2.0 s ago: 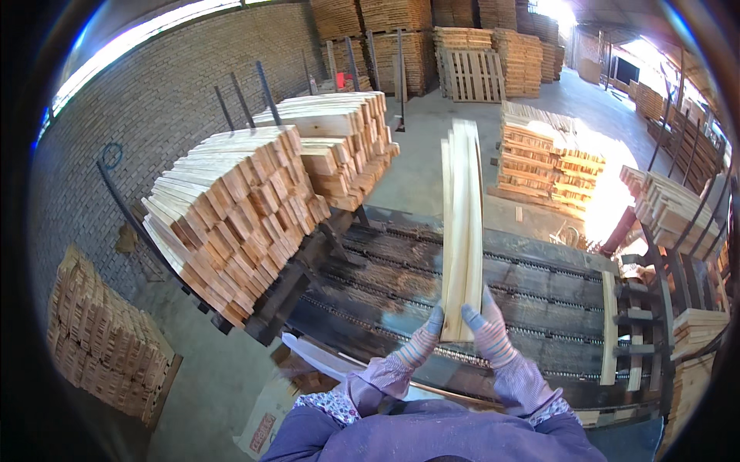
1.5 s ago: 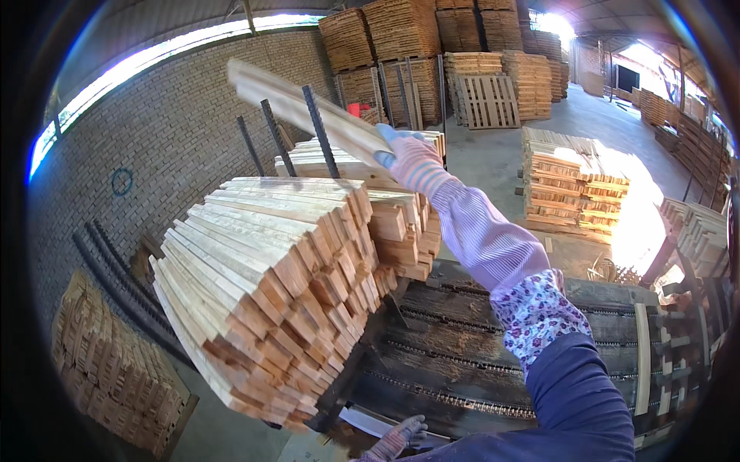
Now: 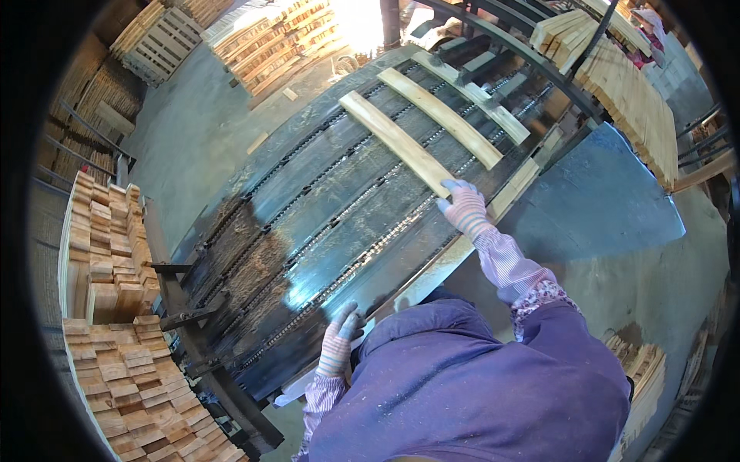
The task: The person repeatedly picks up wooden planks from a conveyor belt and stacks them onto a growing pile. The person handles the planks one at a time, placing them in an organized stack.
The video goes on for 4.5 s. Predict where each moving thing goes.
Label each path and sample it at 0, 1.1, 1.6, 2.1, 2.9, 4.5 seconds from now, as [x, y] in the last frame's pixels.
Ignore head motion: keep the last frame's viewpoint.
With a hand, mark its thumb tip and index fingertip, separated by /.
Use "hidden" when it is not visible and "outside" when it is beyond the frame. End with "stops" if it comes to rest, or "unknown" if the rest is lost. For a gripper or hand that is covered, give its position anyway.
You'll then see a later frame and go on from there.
pinkish wooden plank: [399, 144] [415, 148] [453, 141] [452, 140] [451, 139] hidden
pale wooden plank: [442, 117] [438, 106] [470, 127] [469, 127] [467, 128] hidden
pale wooden plank: [474, 96] [474, 96] [474, 96] [452, 94] [475, 126] hidden
left hand: [352, 315]/[356, 305] [458, 204]/[441, 200] [502, 186]/[468, 180] [505, 189]/[491, 191] [493, 184]/[473, 180] [397, 316]/[389, 309]
right hand: [435, 204]/[441, 181] [465, 164]/[462, 138] [487, 177]/[462, 157] [491, 145]/[484, 114] [507, 154]/[482, 160] unknown

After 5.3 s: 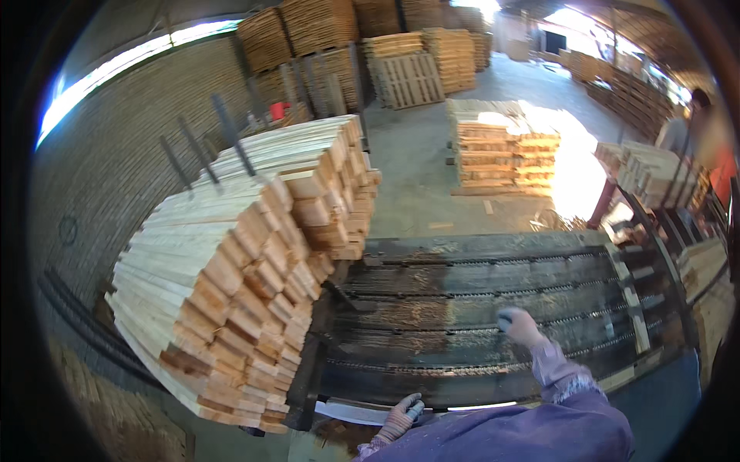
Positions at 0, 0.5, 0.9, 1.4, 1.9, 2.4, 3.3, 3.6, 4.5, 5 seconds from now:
pale wooden plank: [629, 295] [629, 295] [629, 295] [622, 303] [623, 265] [443, 98] hidden hidden hidden hidden
left hand: [422, 404]/[421, 396] [467, 409]/[458, 406] [479, 406]/[468, 404] [501, 406]/[490, 404] [510, 411]/[505, 407] [475, 401]/[463, 407] [479, 404]/[470, 404] [483, 404]/[472, 410] [479, 401]/[468, 405] [509, 407]/[496, 405]
right hand: [497, 319]/[495, 310] [539, 393]/[543, 388] [604, 354]/[612, 344] [621, 338]/[609, 338] [615, 323]/[609, 310] [487, 200]/[498, 155] [454, 112]/[443, 98] [446, 130]/[457, 115] [564, 359]/[565, 353] [588, 390]/[593, 383]

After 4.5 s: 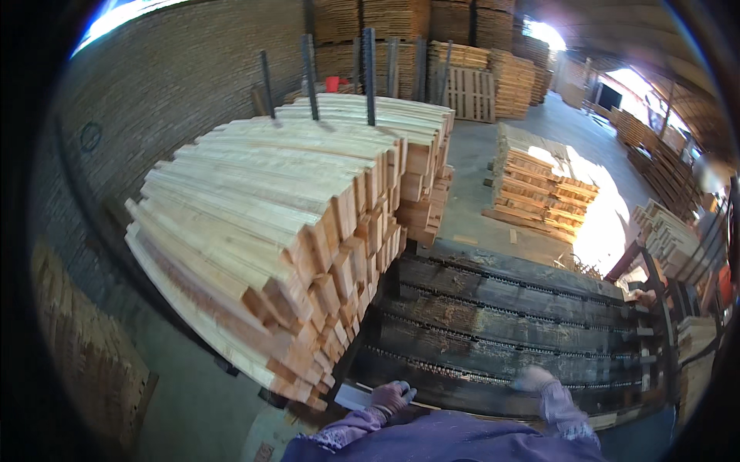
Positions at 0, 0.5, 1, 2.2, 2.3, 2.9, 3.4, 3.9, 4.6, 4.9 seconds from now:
pinkish pale wooden plank: hidden hidden hidden [627, 352] [627, 352] [620, 348] [622, 359] [618, 376] [630, 364] [635, 362]
left hand: [410, 392]/[400, 394] [437, 410]/[426, 405] [437, 412]/[426, 404] [435, 415]/[427, 409] [439, 417]/[429, 410] [471, 423]/[460, 419] [574, 421]/[566, 423] [612, 407]/[601, 414] [628, 396]/[615, 398] [632, 398]/[616, 390]
right hand: [506, 383]/[510, 379] [523, 424]/[530, 420] [536, 424]/[545, 419] [559, 426]/[561, 425] [565, 426]/[566, 424] [609, 393]/[615, 387] [612, 399]/[605, 397] [624, 393]/[632, 381] [638, 394]/[628, 388] [628, 417]/[622, 404]

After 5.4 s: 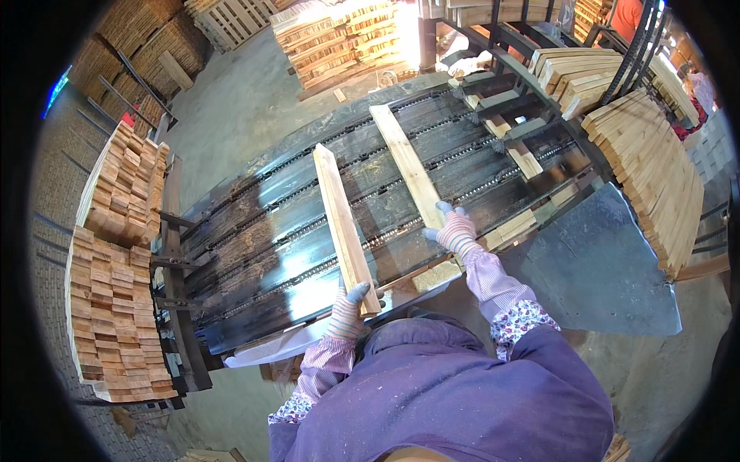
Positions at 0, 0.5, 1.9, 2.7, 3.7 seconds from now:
pinkish pale wooden plank: [340, 229] [342, 219] [359, 225] [346, 230] [314, 252]
pale wooden plank: [347, 226] [349, 217] [365, 223] [353, 229] [309, 255]
pale wooden plank: [410, 167] [389, 202] [372, 224] [362, 228] [302, 259]
pale wooden plank: [498, 126] [498, 126] [453, 149] [399, 235] [281, 273]
pale wooden plank: hidden hidden [533, 136] [533, 136] [400, 180]
left hand: [365, 282]/[362, 273] [366, 276]/[362, 265] [368, 281]/[365, 268] [343, 269]/[371, 265] [345, 294]/[326, 285]
right hand: [428, 231]/[438, 205] [419, 259]/[404, 247] [427, 202]/[439, 174] [371, 287]/[368, 251] [440, 252]/[429, 219]

